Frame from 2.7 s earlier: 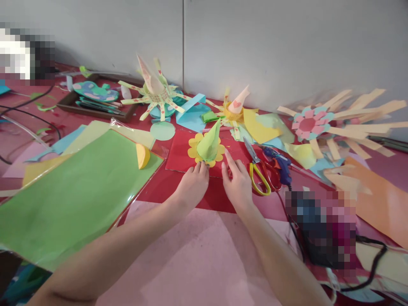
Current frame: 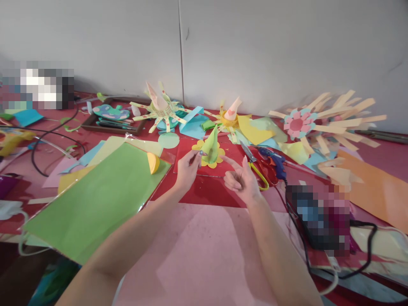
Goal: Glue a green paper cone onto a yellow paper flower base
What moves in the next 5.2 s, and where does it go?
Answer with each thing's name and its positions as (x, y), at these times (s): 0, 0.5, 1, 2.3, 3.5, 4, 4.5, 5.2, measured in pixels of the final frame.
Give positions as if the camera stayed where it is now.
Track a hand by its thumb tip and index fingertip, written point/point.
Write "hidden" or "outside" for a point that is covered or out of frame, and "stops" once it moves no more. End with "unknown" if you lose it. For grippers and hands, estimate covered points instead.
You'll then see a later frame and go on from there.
left hand: (201, 153)/(204, 157) (203, 154)/(207, 156) (214, 168)/(213, 178) (214, 185)/(208, 189) (200, 222)/(205, 227) (202, 221)/(205, 227) (200, 218)/(211, 209) (199, 220)/(207, 211)
right hand: (243, 155)/(219, 157) (233, 158)/(218, 167) (218, 192)/(220, 206) (223, 191)/(222, 203) (215, 198)/(218, 212) (216, 205)/(219, 219) (224, 216)/(215, 203) (226, 189)/(218, 181)

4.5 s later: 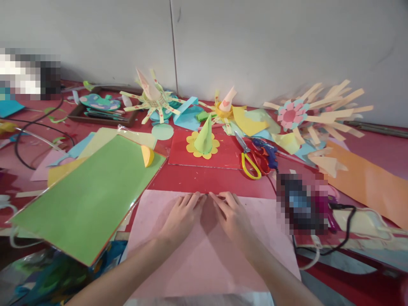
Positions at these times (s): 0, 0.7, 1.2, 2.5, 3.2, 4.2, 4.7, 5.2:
green paper cone on yellow flower base: (204, 139) (204, 139) (204, 139) (204, 155) (204, 155) (199, 137) (188, 148) (189, 139)
left hand: (195, 207)/(205, 198) (194, 209)/(202, 201) (191, 200)/(201, 200) (202, 153)/(198, 152) (200, 160)/(192, 149) (207, 137)/(193, 119) (195, 149)/(185, 133) (196, 140)/(177, 117)
right hand: (218, 204)/(209, 193) (220, 179)/(212, 172) (209, 173)/(209, 176) (205, 173)/(201, 175) (220, 152)/(216, 158) (205, 174)/(206, 187) (241, 146)/(228, 152) (219, 154)/(212, 153)

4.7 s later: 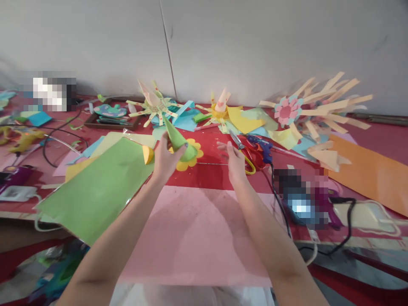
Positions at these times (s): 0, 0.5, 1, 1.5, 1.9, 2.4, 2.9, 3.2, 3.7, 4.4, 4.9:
green paper cone on yellow flower base: (180, 145) (177, 135) (195, 128) (189, 133) stops
left hand: (186, 145)/(177, 131) (184, 136)/(166, 116) (200, 134)/(192, 111) (194, 142)/(198, 139) (208, 175)/(217, 176) (190, 148)/(194, 153) (204, 167)/(209, 167) (202, 158)/(205, 152) (201, 158)/(203, 161) (204, 164)/(203, 167) (195, 152)/(199, 156)
right hand: (229, 141)/(218, 148) (210, 149)/(205, 150) (191, 176)/(200, 187) (203, 153)/(204, 167) (224, 141)/(215, 145) (191, 166)/(186, 174) (212, 147)/(205, 153) (217, 144)/(203, 149) (212, 149)/(210, 154) (198, 158)/(198, 158) (204, 155)/(203, 159)

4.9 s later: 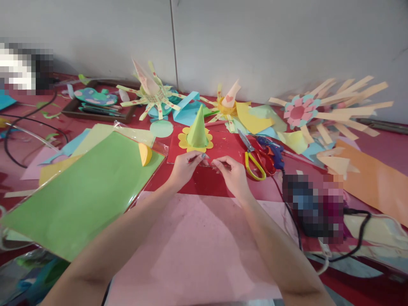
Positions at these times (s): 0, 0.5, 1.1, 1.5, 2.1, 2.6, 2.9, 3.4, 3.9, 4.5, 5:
green paper cone on yellow flower base: (197, 133) (197, 133) (197, 133) (197, 133) (197, 133) (197, 133) (202, 137) (210, 135) stops
plastic pack of colored paper: (87, 190) (87, 190) (87, 190) (87, 190) (87, 190) (87, 190) (87, 190) (87, 190) (87, 190) (87, 190) (79, 186)
small folded yellow paper: (145, 154) (145, 154) (145, 154) (145, 154) (145, 154) (145, 154) (145, 154) (145, 154) (143, 147) (141, 139) (156, 132)
left hand: (203, 155)/(207, 159) (209, 156)/(212, 161) (213, 164)/(215, 166) (206, 158)/(206, 150) (190, 152)/(188, 144) (193, 153)/(192, 140) (193, 155)/(194, 141) (193, 157)/(191, 140) (164, 141)/(163, 141) (138, 152)/(142, 144) (158, 155)/(148, 137)
right hand: (214, 159)/(213, 164) (209, 163)/(206, 159) (208, 164)/(208, 167) (225, 155)/(229, 159) (282, 136)/(282, 129) (214, 167)/(212, 155) (209, 144)/(219, 131) (203, 139)/(213, 130) (186, 157)/(199, 134) (186, 161)/(188, 146) (181, 164)/(178, 154)

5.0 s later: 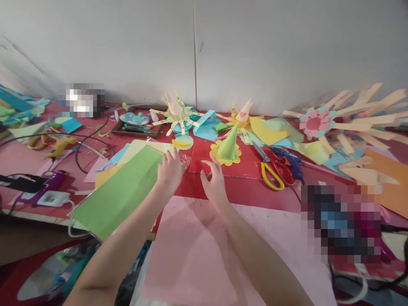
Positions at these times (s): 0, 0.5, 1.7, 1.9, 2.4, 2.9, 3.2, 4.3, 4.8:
plastic pack of colored paper: (126, 187) (125, 192) (184, 157) (206, 166) (221, 183) (234, 206) (241, 215) (236, 197) (214, 203)
left hand: (183, 163)/(175, 148) (163, 176)/(167, 170) (194, 204)/(196, 185) (187, 194)/(182, 173) (192, 185)/(194, 178) (188, 183)/(192, 183) (188, 197)/(198, 194) (194, 191)/(201, 180) (191, 194)/(195, 187)
right hand: (203, 171)/(200, 163) (200, 174)/(196, 167) (209, 166)/(203, 161) (227, 164)/(225, 166) (249, 169)/(246, 165) (270, 195)/(253, 181) (292, 193)/(259, 181) unknown

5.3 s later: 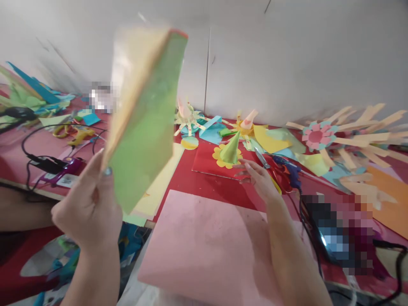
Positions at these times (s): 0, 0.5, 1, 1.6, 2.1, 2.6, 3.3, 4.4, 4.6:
plastic pack of colored paper: (143, 119) (176, 179) (170, 179) (170, 180) (170, 180) (170, 179) (173, 178) (167, 177) (166, 177)
left hand: (132, 195)/(147, 181) (161, 205)/(175, 197) (208, 202)/(203, 190) (209, 197)/(208, 194) (210, 194)/(207, 194) (195, 184)/(197, 188) (198, 190)/(214, 175) (198, 184)/(201, 187) (196, 182)/(197, 187)
right hand: (246, 164)/(239, 160) (219, 176)/(214, 168) (214, 180)/(217, 182) (213, 180)/(213, 189) (212, 184)/(208, 189) (211, 181)/(211, 188) (213, 180)/(212, 183) (211, 182)/(205, 181) (212, 180)/(208, 178)

